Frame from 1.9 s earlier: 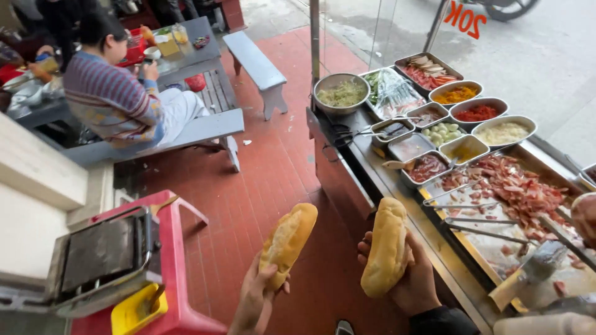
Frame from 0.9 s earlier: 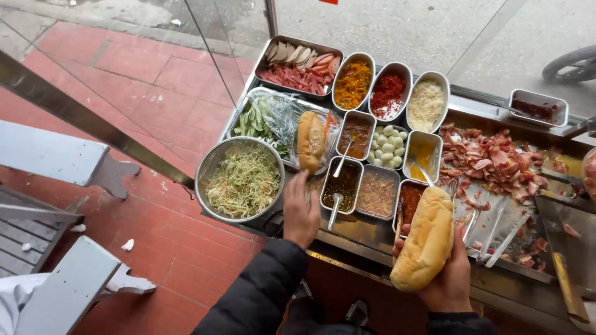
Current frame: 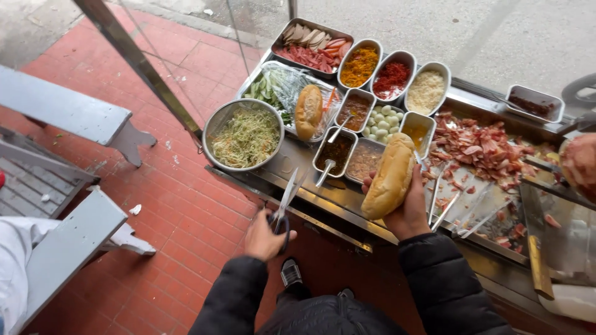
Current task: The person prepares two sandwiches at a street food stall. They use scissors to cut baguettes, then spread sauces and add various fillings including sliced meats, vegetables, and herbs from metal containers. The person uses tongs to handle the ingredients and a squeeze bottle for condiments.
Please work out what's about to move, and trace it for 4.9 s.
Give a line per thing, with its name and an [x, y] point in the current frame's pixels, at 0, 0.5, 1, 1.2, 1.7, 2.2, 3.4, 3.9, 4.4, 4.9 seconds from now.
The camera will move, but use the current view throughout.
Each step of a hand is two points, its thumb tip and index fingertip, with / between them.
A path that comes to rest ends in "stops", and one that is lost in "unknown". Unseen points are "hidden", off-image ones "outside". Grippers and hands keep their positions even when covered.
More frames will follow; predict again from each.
smooth golden baguette: [390, 177] [425, 151] [432, 151] [412, 164] [408, 176] [413, 181] [428, 214] [442, 240] [441, 253] [411, 267]
black-handled scissors: [282, 208] [377, 245] [377, 245] [372, 236] [378, 229] [380, 234] [404, 250] [427, 272] [394, 302] [274, 198]
left hand: [293, 235]/[272, 214] [388, 259]/[385, 240] [387, 259]/[391, 250] [385, 249]/[387, 235] [380, 251]/[378, 248] [380, 257]/[381, 248] [415, 260]/[401, 261] [432, 288]/[418, 291] [411, 320]/[409, 330] [272, 214]/[267, 194]
right hand: [421, 163]/[379, 165] [458, 141]/[415, 140] [467, 140]/[429, 135] [442, 155]/[403, 155] [438, 167]/[401, 167] [442, 174]/[407, 173] [451, 215]/[425, 204] [485, 226]/[451, 226] [474, 241]/[453, 228] [450, 236]/[413, 238]

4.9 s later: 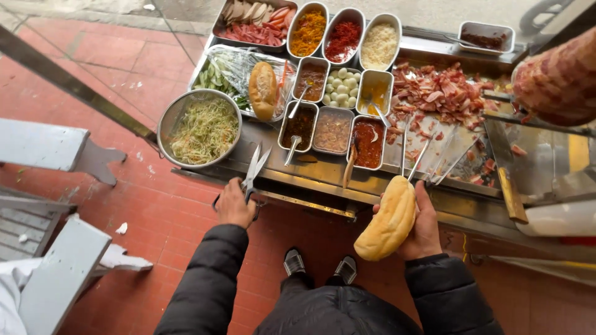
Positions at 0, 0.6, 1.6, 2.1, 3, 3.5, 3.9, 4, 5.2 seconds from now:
smooth golden baguette: [388, 221] [348, 211] [357, 187] [385, 197] [379, 108] [440, 102] [439, 107] [436, 107] [424, 106]
black-handled scissors: [248, 183] [247, 158] stops
metal butter spoon: [380, 113] [380, 113] [380, 113] [380, 113] [380, 113] [376, 119] [363, 95] stops
left hand: [250, 199]/[240, 181] [346, 234]/[344, 173] [349, 165]/[349, 149] [358, 177]/[362, 165] [301, 109]/[283, 91] [387, 137]/[391, 115] [379, 70]/[372, 75] [376, 70]/[369, 76] [354, 70]/[360, 79]
right hand: [420, 182]/[386, 193] [368, 187]/[377, 176] [348, 213]/[372, 181] [418, 182]/[399, 185] [394, 94]/[400, 86] [459, 93]/[468, 81] [459, 95]/[469, 90] [457, 94]/[466, 89] [442, 85]/[443, 85]

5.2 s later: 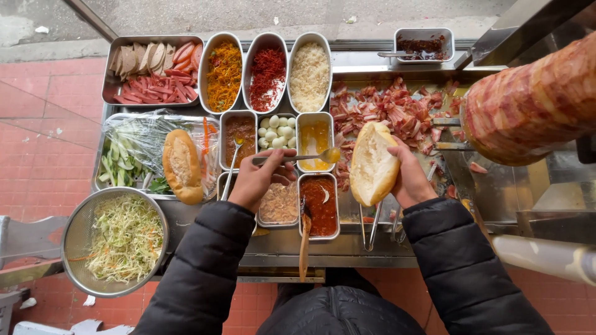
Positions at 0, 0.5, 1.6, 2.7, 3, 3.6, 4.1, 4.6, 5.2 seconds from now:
smooth golden baguette: [373, 164] [367, 161] [367, 175] [303, 155] [293, 139] [288, 127] [267, 136] [270, 137] [295, 152]
metal butter spoon: [303, 157] [347, 195] [309, 170] [307, 188] stops
long thin metal spoon: [231, 170] [231, 170] [231, 170] [236, 144] [235, 143] [235, 142] [248, 147] [223, 151] [192, 155]
left hand: [283, 150]/[293, 152] [338, 228]/[340, 224] [317, 185]/[307, 169] [240, 136]/[236, 132] [238, 150]/[239, 139] [221, 155]/[227, 148] [246, 176]/[254, 161] [225, 203]/[233, 193] [202, 146]/[210, 141]
right hand: [387, 143]/[389, 131] [387, 138]/[381, 126] [385, 161]/[383, 138] [311, 136]/[313, 116] [299, 117]/[304, 103] [287, 101]/[300, 93] [264, 110]/[269, 104] [272, 115]/[273, 102] [301, 132]/[297, 113]

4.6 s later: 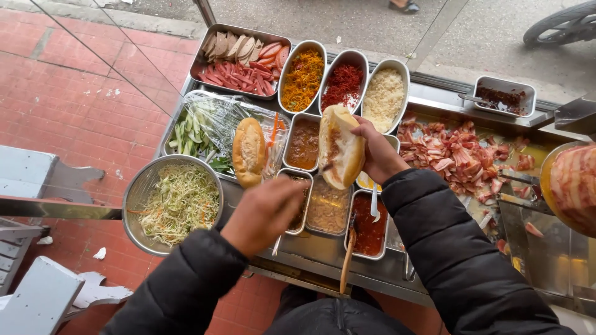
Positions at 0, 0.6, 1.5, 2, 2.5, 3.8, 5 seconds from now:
smooth golden baguette: [340, 147] [364, 167] [402, 205] [339, 213] [330, 203] [407, 283] outside
long thin metal spoon: [296, 148] [267, 144] [280, 168] stops
short metal soup spoon: [277, 244] [277, 244] [277, 244] [265, 218] [275, 218] [278, 231] hidden
left hand: [300, 197]/[308, 190] [278, 139]/[286, 136] [274, 269]/[268, 236] [260, 228]/[262, 215] [253, 232]/[256, 223] [285, 245]/[276, 230] outside
right hand: [351, 126]/[350, 115] [378, 150]/[373, 131] [428, 201]/[411, 183] [352, 201]/[356, 182] [341, 193]/[352, 174] [440, 290]/[421, 257] outside

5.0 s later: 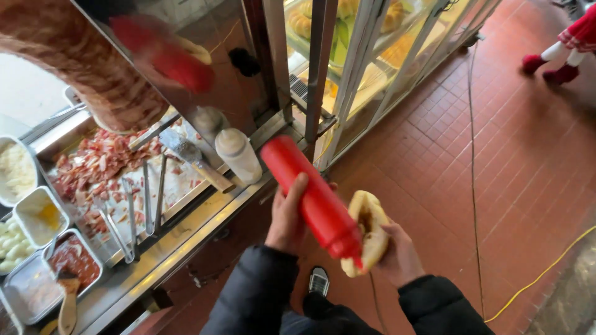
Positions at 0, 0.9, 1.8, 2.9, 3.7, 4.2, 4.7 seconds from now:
smooth golden baguette: [367, 233] [254, 255] [333, 237] [234, 235] [163, 201] outside outside
red squeeze bottle: [312, 200] [158, 187] [263, 229] [254, 135] hidden hidden hidden
metal tongs: [154, 195] [154, 195] [154, 195] [154, 195] [94, 232] outside outside
left hand: [303, 176]/[308, 174] [208, 181]/[164, 164] [245, 217]/[255, 215] [150, 247]/[133, 242] [116, 258]/[94, 244] outside outside
right hand: [380, 226]/[366, 210] [255, 235]/[251, 216] [342, 224]/[326, 210] [237, 218]/[227, 214] [165, 186]/[161, 181] outside outside

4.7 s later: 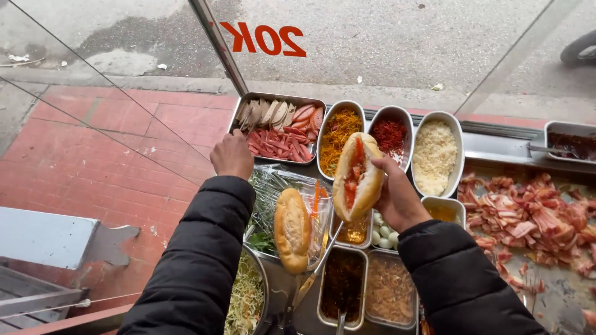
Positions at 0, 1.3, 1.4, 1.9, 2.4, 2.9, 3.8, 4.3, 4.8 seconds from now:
smooth golden baguette: [357, 177] [340, 160] [341, 160] [333, 161] [339, 153] [353, 155] [354, 157] [350, 155] [344, 158]
metal tongs: [246, 128] [264, 127] [265, 121] [259, 123] [286, 151] [287, 155] [306, 135] [309, 185] [261, 136]
pale pork roll slice: [249, 114] [341, 143] [342, 142] [333, 142] [343, 135] [358, 136] [359, 138] [355, 136] [349, 138]
pale pork roll slice: hidden hidden hidden [267, 112] [306, 135] [350, 160] [350, 161] [347, 160] [344, 158]
pink sausage slice: hidden hidden hidden hidden hidden hidden [328, 107] [334, 169] [337, 176]
left hand: [246, 148]/[239, 144] [263, 150]/[255, 140] [265, 146]/[256, 136] [258, 149]/[257, 140] [279, 174]/[279, 159] [285, 183]/[281, 164] [302, 160]/[302, 149] [292, 218]/[288, 192] [259, 159]/[252, 144]
right hand: [370, 159]/[370, 150] [355, 146]/[361, 140] [354, 144]/[362, 139] [346, 143]/[353, 139] [352, 141]/[364, 134] [367, 145]/[380, 137] [369, 147]/[378, 138] [367, 157]/[366, 143] [360, 153]/[365, 139]

